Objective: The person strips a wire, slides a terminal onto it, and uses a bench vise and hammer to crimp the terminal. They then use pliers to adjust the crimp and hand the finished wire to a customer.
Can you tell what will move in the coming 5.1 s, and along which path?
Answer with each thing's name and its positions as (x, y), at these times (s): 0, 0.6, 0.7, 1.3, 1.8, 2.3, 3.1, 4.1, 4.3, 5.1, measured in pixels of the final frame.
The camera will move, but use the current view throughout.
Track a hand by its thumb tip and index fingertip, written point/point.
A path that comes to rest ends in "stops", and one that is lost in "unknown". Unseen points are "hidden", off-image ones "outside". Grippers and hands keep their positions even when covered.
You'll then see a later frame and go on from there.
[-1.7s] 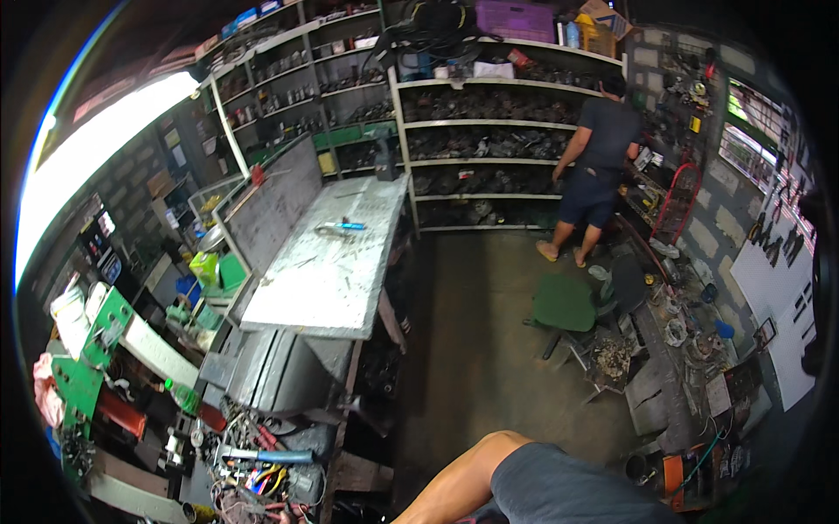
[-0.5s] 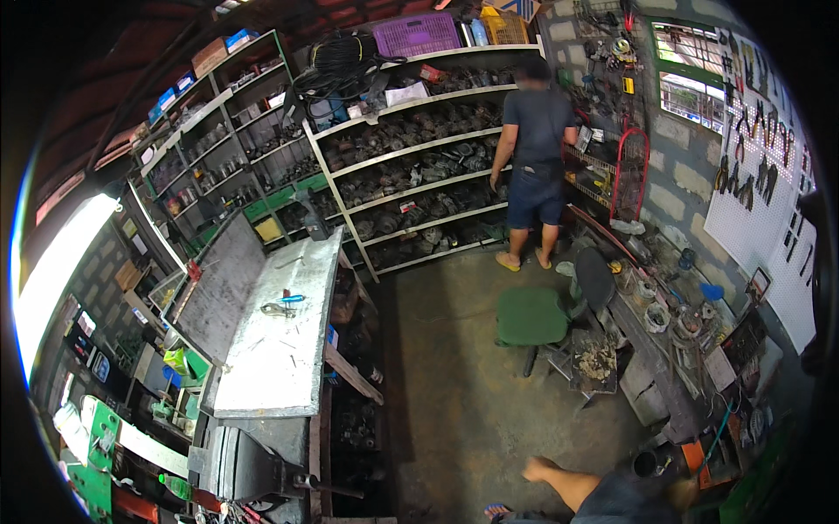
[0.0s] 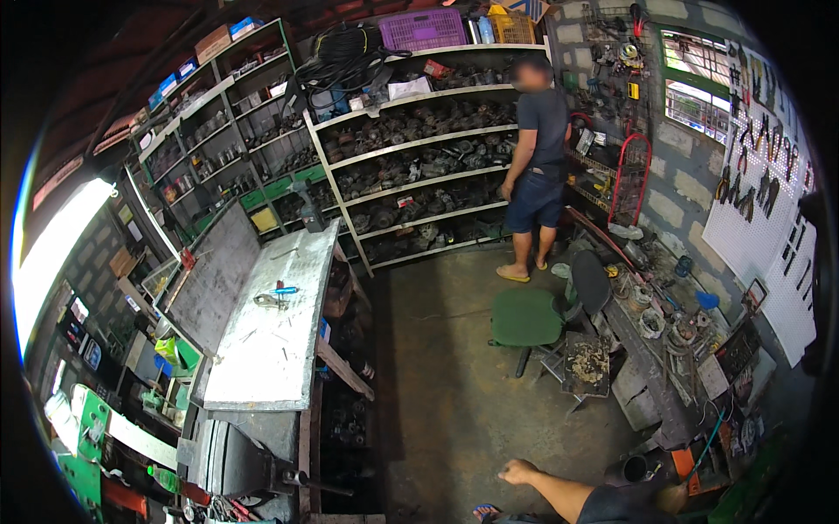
right hand: (498, 478)/(506, 473) (492, 512)/(496, 509) (488, 510)/(493, 506) (478, 507)/(486, 509) (496, 496)/(502, 492) (481, 500)/(488, 503) stops

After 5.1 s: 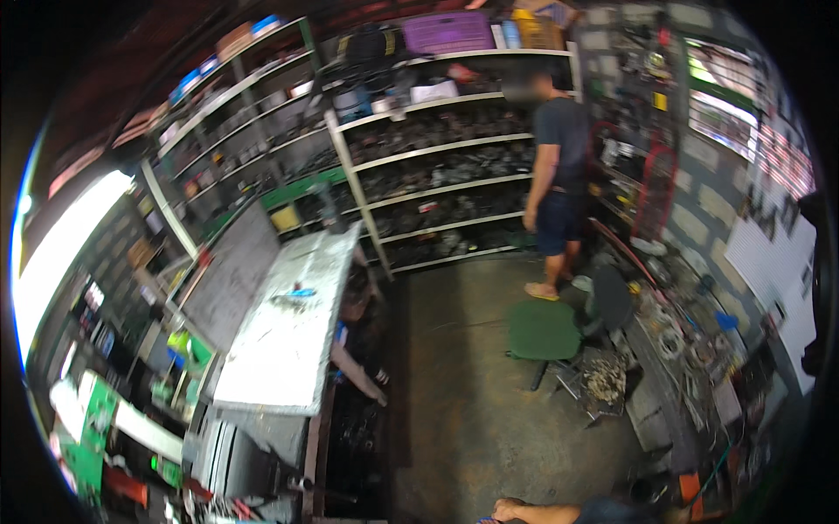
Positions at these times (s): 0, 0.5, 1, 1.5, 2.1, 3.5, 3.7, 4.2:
right hand: (490, 519)/(496, 519) (492, 506)/(498, 503) outside outside outside outside outside unknown

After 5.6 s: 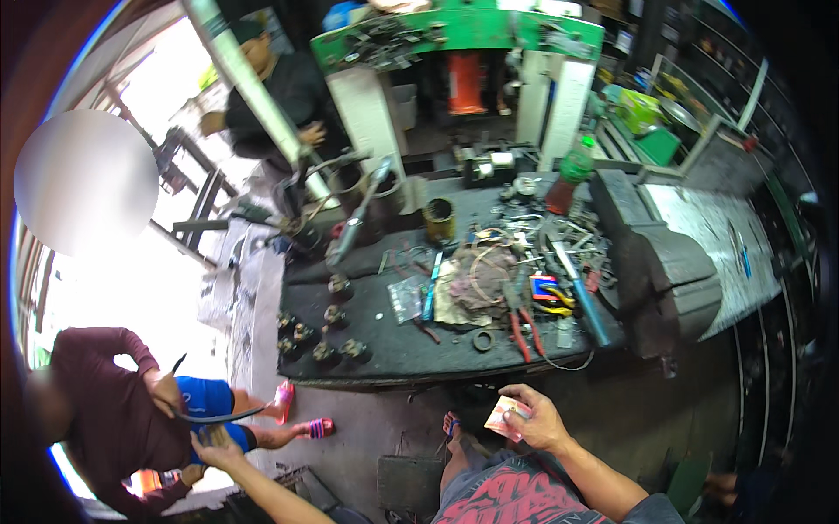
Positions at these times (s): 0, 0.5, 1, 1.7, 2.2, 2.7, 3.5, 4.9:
folded pink banknote: (507, 418) (718, 402) (760, 362) (782, 319) (761, 242) (737, 229) (684, 195) (616, 185)
left hand: (191, 436)/(201, 425) (542, 399)/(535, 402) (691, 378)/(683, 380) (764, 318)/(760, 322) (783, 280)/(777, 282) (773, 236)/(769, 239) (691, 179)/(687, 179) (658, 163)/(655, 155)
right hand: (508, 415)/(504, 393) (733, 405)/(742, 386) (770, 362)/(778, 352) (784, 319)/(784, 314) (767, 238)/(766, 234) (742, 223)/(740, 220) (697, 175)/(694, 173) (650, 163)/(645, 160)

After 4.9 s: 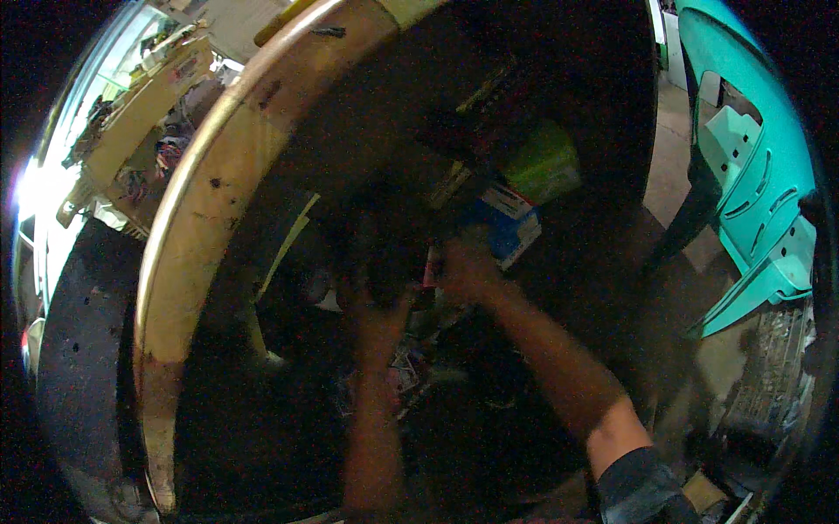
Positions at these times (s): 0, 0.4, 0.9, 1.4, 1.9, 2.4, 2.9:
folded pink banknote: (431, 266) (425, 268) (438, 206) hidden hidden hidden hidden
dark lidded cash box: (387, 249) (386, 250) (388, 242) (385, 228) (378, 226) hidden hidden
left hand: (412, 289)/(358, 256) (423, 294)/(368, 265) (352, 256)/(358, 246) (416, 248)/(373, 234) (418, 224)/(380, 214) outside outside
right hand: (432, 271)/(435, 255) (430, 287)/(441, 264) (429, 212)/(444, 179) (450, 222)/(456, 211) (511, 310)/(515, 294) (549, 428)/(557, 420) (513, 471)/(529, 452)

